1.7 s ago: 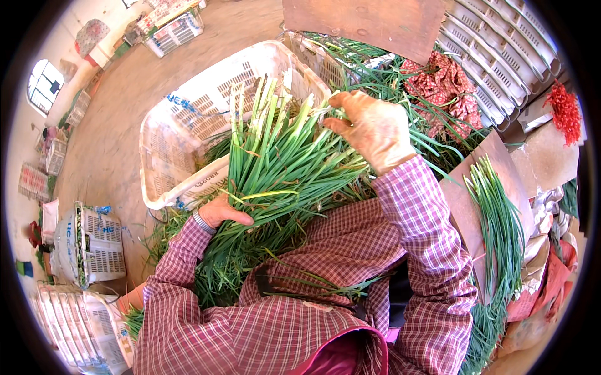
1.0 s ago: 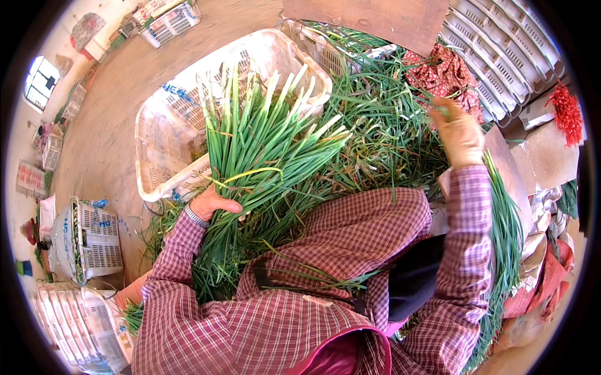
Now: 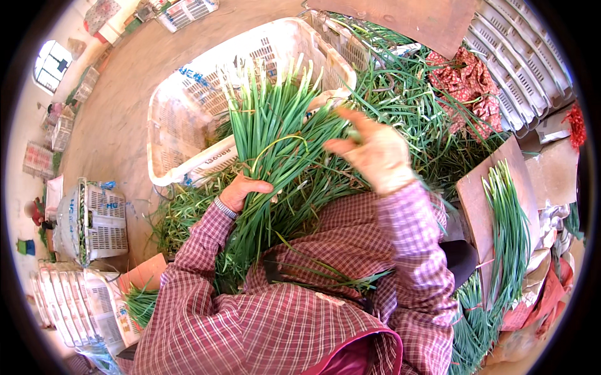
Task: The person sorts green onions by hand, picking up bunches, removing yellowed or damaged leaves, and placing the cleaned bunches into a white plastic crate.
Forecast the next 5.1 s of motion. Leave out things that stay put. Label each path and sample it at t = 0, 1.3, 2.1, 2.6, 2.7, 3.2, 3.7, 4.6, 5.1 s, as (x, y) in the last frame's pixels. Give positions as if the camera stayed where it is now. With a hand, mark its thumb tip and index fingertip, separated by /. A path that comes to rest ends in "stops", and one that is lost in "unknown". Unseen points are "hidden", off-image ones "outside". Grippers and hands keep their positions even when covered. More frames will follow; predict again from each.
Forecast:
bunch of green onions: (268, 145) (260, 141) (261, 148) (260, 152) (263, 152) (281, 138) (283, 134) (304, 126) (297, 97)
left hand: (269, 188)/(275, 165) (248, 190)/(265, 182) (242, 205)/(261, 181) (241, 209)/(257, 180) (245, 209)/(260, 178) (259, 195)/(272, 163) (279, 189)/(290, 160) (291, 182)/(294, 138) (261, 124)/(257, 108)
right hand: (336, 142)/(349, 116) (379, 124)/(380, 118) (390, 107)/(386, 103) (381, 107)/(385, 104) (359, 115)/(370, 110) (423, 106)/(427, 99) (312, 126)/(323, 126) (346, 83)/(358, 85) (379, 104)/(370, 98)

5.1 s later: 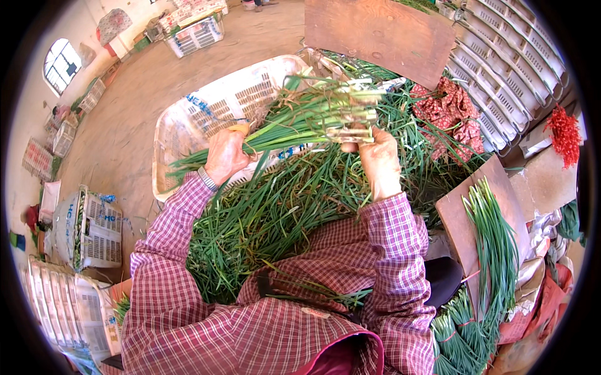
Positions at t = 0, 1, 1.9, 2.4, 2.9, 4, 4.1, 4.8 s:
bunch of green onions: (286, 129) (270, 168) (270, 170) (269, 169) (262, 167) (262, 165) (262, 165) (253, 165)
left hand: (255, 153)/(252, 139) (239, 183)/(254, 157) (232, 183)/(249, 157) (228, 186)/(248, 156) (221, 184)/(240, 152) (221, 178)/(235, 148) (222, 178)/(235, 147) (214, 178)/(224, 147)
right hand: (356, 133)/(348, 129) (300, 164)/(323, 161) (351, 156)/(367, 156) (366, 168)/(373, 170) (323, 176)/(324, 169) (330, 182)/(333, 176) (330, 182)/(334, 176) (318, 185)/(319, 166)

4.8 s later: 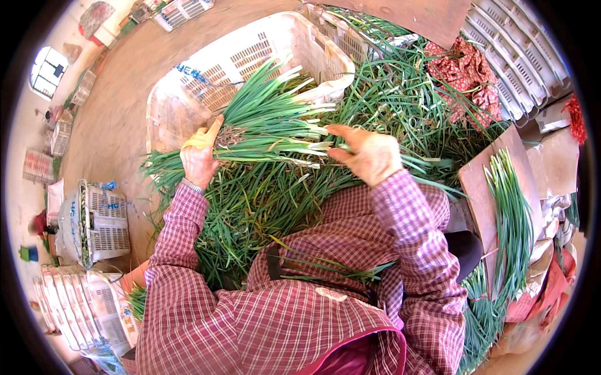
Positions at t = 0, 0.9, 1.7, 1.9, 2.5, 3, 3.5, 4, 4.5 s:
bunch of green onions: (255, 131) (263, 127) (276, 124) (268, 121) (257, 119) (277, 119) (265, 118) (276, 121) (248, 115)
left hand: (213, 149)/(221, 115) (223, 146)/(236, 109) (231, 146)/(244, 107) (226, 146)/(236, 109) (221, 141)/(221, 109) (237, 147)/(240, 113) (228, 149)/(229, 115) (235, 147)/(242, 112) (222, 141)/(217, 127)
right hand: (332, 150)/(332, 128) (309, 147)/(313, 139) (325, 158)/(325, 152) (357, 151)/(361, 145) (422, 150)/(423, 143) (315, 137)/(326, 136) (388, 143)/(397, 137) (327, 164)/(337, 159) (390, 161)/(397, 159)

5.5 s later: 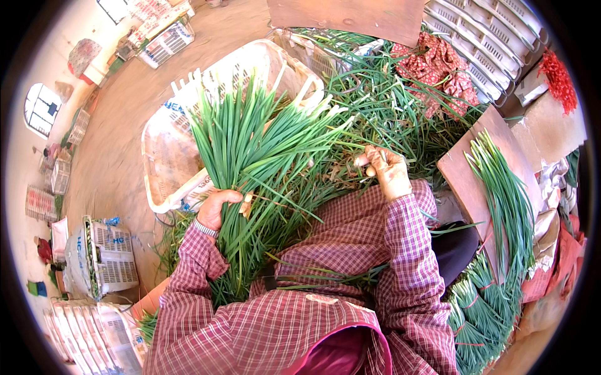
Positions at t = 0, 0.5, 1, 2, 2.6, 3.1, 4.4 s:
bunch of green onions: (244, 157) (247, 162) (248, 165) (237, 164) (225, 158) (225, 157) (250, 161)
left hand: (238, 196)/(251, 190) (238, 203)/(252, 195) (237, 210)/(250, 201) (227, 211)/(243, 200) (219, 204)/(240, 193) (224, 202)/(244, 181) (246, 213)/(262, 197)
right hand: (367, 154)/(361, 155) (348, 124)/(343, 100) (352, 108)/(350, 97) (377, 99)/(379, 89) (319, 145)/(315, 140) (285, 190)/(284, 189) (370, 109)/(336, 101)

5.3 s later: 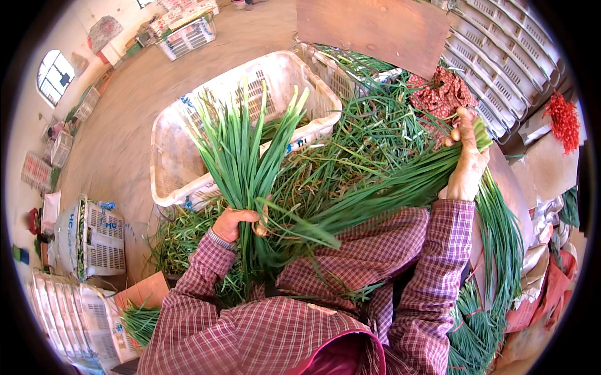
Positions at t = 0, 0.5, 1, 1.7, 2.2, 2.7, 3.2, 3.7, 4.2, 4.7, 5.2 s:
bunch of green onions: (244, 173) (270, 181) (260, 175) (275, 183) (262, 177) (269, 179) (240, 171) (245, 163) (228, 166) (237, 166) (213, 164)
bunch of green onions: (408, 183) (351, 175) (386, 179) (341, 177) (382, 180) (365, 177) (425, 165) (340, 176) (377, 166) (344, 183) (359, 169)
left hand: (254, 218)/(266, 199) (272, 236)/(285, 221) (270, 220)/(280, 197) (282, 229)/(297, 204) (276, 219)/(286, 199) (279, 209)/(289, 189) (249, 193)/(258, 185) (255, 197)/(262, 178) (238, 200)/(244, 179) (250, 203)/(249, 177) (229, 198)/(234, 175)
right hand: (467, 117)/(463, 113) (355, 101)/(343, 100) (460, 114)/(449, 114) (344, 109)/(343, 105) (414, 114)/(409, 98) (357, 120)/(358, 107) (521, 137)/(515, 120) (314, 131)/(313, 125) (362, 108)/(370, 102) (313, 140)/(320, 128) (356, 106)/(356, 96)

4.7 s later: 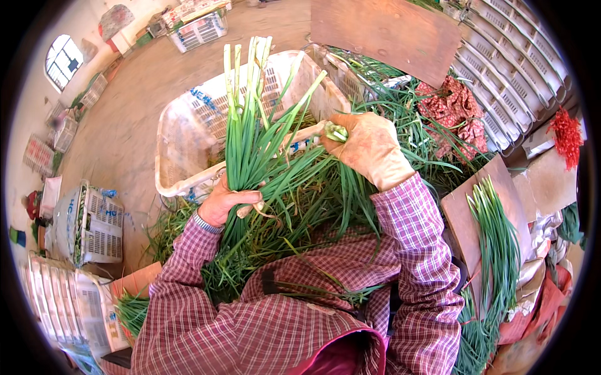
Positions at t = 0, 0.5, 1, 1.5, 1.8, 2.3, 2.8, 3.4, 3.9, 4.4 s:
bunch of green onions: (246, 159) (222, 155) (259, 162) (273, 167) (271, 145) (265, 139) (269, 150) (290, 150) (273, 155) (282, 163)
bunch of green onions: (352, 183) (367, 171) (348, 176) (344, 183) (342, 193) (345, 186) (355, 177) (347, 188) (359, 181) (365, 183)
left hand: (256, 197)/(257, 171) (235, 190)/(241, 168) (274, 195)/(279, 178) (284, 198)/(291, 186) (285, 165)/(292, 146) (283, 165)/(283, 151) (281, 176)/(294, 174) (296, 155)/(298, 139) (274, 158)/(280, 151) (283, 166)/(291, 162)
right hand: (325, 139)/(332, 127) (368, 108)/(369, 99) (370, 113)/(373, 105) (325, 124)/(328, 114) (318, 139)/(324, 126) (334, 129)/(330, 122) (350, 106)/(348, 97) (326, 129)/(338, 117) (353, 122)/(353, 107) (353, 117)/(358, 114)

